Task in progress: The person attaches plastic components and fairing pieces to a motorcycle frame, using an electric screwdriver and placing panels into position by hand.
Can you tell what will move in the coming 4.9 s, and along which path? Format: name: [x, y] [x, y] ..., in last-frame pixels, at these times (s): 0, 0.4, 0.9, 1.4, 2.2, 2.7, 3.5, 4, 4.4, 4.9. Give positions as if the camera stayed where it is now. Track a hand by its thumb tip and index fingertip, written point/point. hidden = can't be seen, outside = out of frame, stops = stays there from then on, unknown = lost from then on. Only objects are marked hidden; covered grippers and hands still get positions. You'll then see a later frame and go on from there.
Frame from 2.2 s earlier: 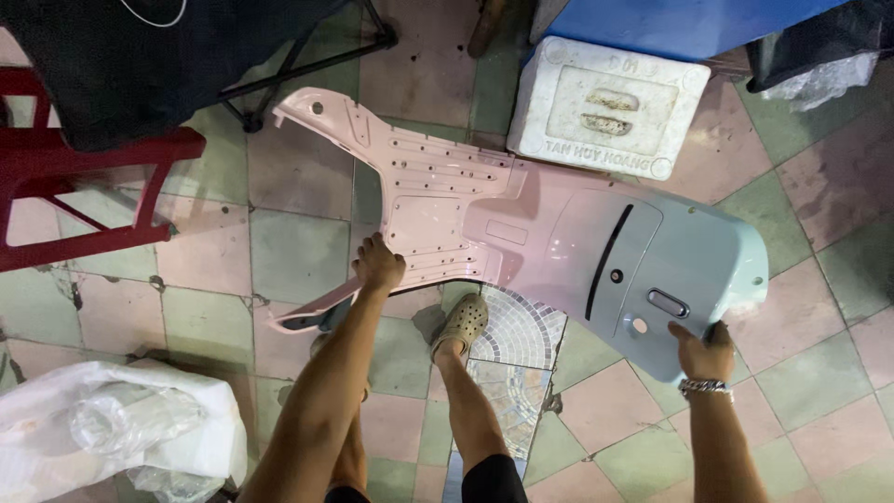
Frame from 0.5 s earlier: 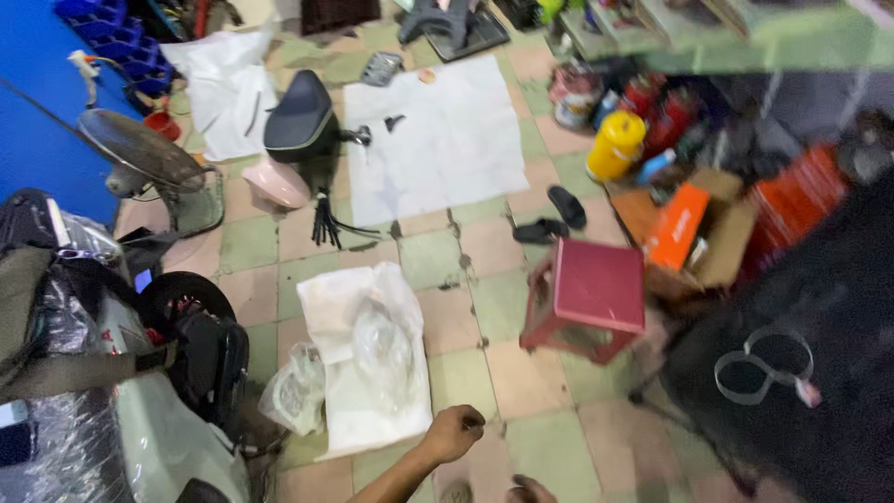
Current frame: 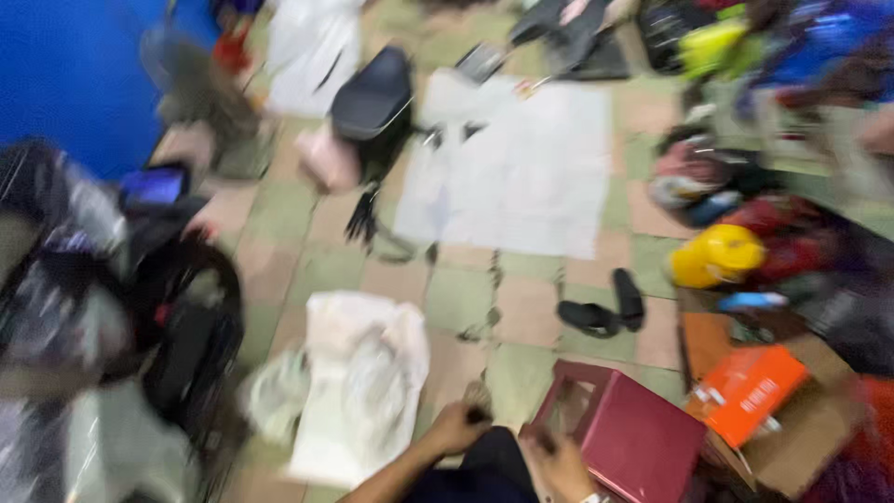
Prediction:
clear plastic wrapping bag: [275, 395] [275, 395] [275, 395] [275, 395] [275, 395] [305, 343] [398, 214] [422, 161] [429, 141] [416, 128]
mint green headlight fairing: hidden [286, 348] [286, 348] [286, 348] [286, 348] [300, 318] [396, 205] [414, 155] [432, 128] [435, 105]
left hand: [491, 425]/[486, 418] [443, 331]/[441, 330] [412, 256]/[409, 256] [384, 261]/[382, 266] [348, 304]/[336, 314] [290, 319]/[291, 320] [386, 173]/[381, 176] [348, 66]/[345, 74] [373, 43]/[369, 44] [358, 34]/[357, 46]
right hand: [529, 439]/[534, 425] [488, 256]/[488, 243] [394, 234]/[387, 228] [362, 217]/[360, 221] [366, 245]/[363, 247] [380, 249]/[375, 250] [404, 190]/[395, 183] [432, 132]/[422, 118] [454, 105]/[437, 94] [466, 93]/[445, 72]

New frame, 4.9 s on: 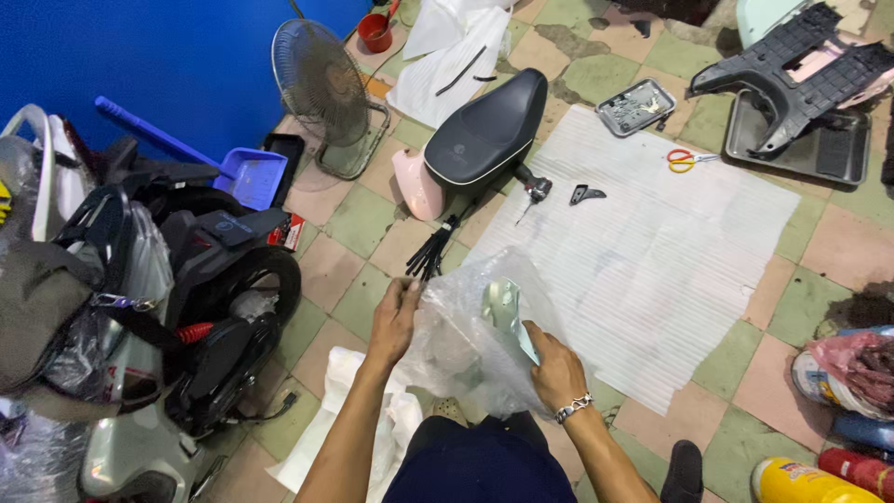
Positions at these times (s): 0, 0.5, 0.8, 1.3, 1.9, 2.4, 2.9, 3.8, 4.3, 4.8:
clear plastic wrapping bag: [475, 340] [461, 351] [461, 361] [474, 367] [457, 366] [485, 371] [502, 430] [312, 414] hidden hidden
mint green headlight fairing: [508, 319] [504, 330] [497, 340] [502, 356] [499, 342] [592, 302] [551, 328] [458, 357] [537, 336] [676, 298]
left hand: [420, 283]/[419, 279] [410, 292]/[405, 288] [428, 282]/[418, 291] [461, 320]/[461, 298] [435, 295]/[426, 287] [427, 332]/[422, 320] [472, 478]/[473, 458] [307, 425]/[270, 439] [465, 306]/[472, 305] [692, 251]/[692, 253]
right hand: [542, 363]/[527, 321] [542, 370]/[524, 328] [541, 379]/[514, 338] [535, 386]/[512, 350] [545, 389]/[521, 348] [615, 334]/[617, 330] [580, 357]/[592, 346] [483, 392]/[485, 383] [580, 363]/[581, 354] [723, 318]/[756, 321]

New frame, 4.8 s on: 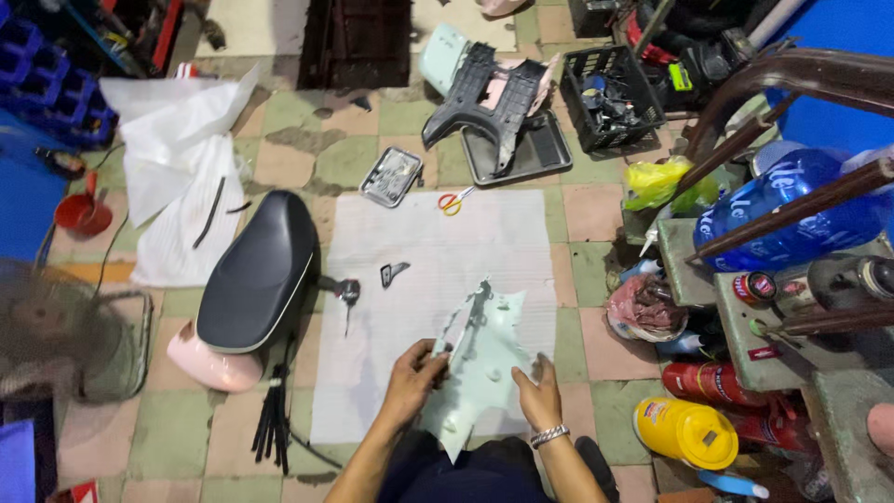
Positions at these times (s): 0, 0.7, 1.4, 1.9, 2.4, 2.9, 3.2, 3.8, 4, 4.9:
mint green headlight fairing: [478, 367] [562, 112] [579, 100] [573, 101] [598, 93] [583, 133] [576, 166] [555, 251] [560, 262] [510, 198]
black plastic crate of parts: [610, 98] [610, 98] [610, 98] [585, 87] [589, 84] [600, 88] [581, 102] [526, 162] [530, 175] [530, 208]
left hand: [445, 356]/[449, 351] [559, 117]/[558, 109] [551, 83]/[550, 89] [564, 89]/[553, 94] [563, 74]/[555, 75] [563, 57]/[555, 59] [549, 63]/[543, 69] [503, 130]/[498, 135] [508, 141]/[504, 147] [486, 184]/[490, 189]
right hand: [516, 366]/[539, 350] [552, 123]/[544, 130] [584, 102]/[576, 107] [583, 107]/[575, 106] [606, 92]/[600, 96] [593, 135]/[592, 132] [581, 151]/[577, 149] [563, 253]/[559, 250] [568, 266]/[563, 263] [504, 193]/[498, 197]

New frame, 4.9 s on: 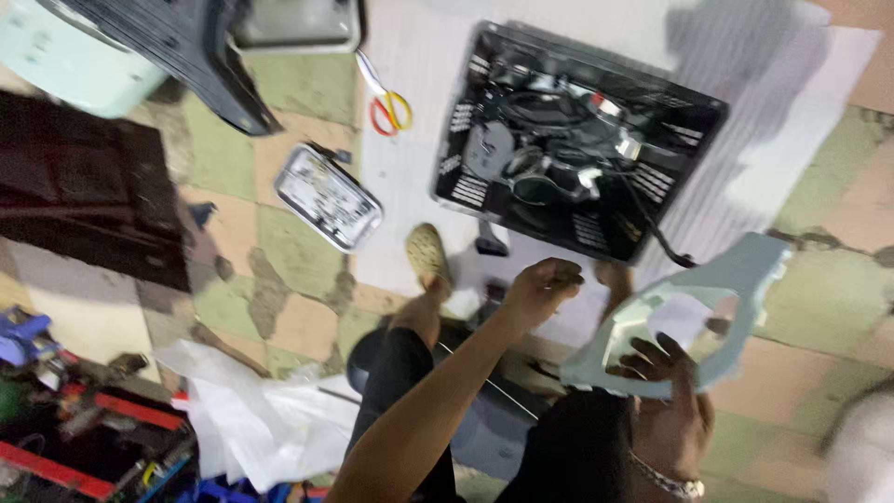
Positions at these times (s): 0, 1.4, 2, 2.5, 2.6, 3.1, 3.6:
mint green headlight fairing: [677, 324] [561, 350] [615, 351] [628, 304] [638, 307] [630, 323] [618, 303]
small black plastic trim piece: [490, 240] [472, 242] [507, 187] hidden hidden hidden hidden
black plastic instrument housing: [559, 117] [559, 117] [559, 117] [559, 117] [559, 117] [595, 111] [539, 174]
left hand: [577, 286]/[582, 269] [469, 242]/[466, 243] [518, 185]/[513, 185] [589, 131]/[606, 121] [595, 134]/[615, 123] [594, 154]/[621, 134] [519, 196]/[514, 165]
right hand: [678, 360]/[654, 336] [591, 364]/[585, 353] [657, 385]/[632, 375] [657, 360]/[639, 344] [658, 370]/[641, 355] [665, 367]/[640, 354] [653, 333]/[625, 333]

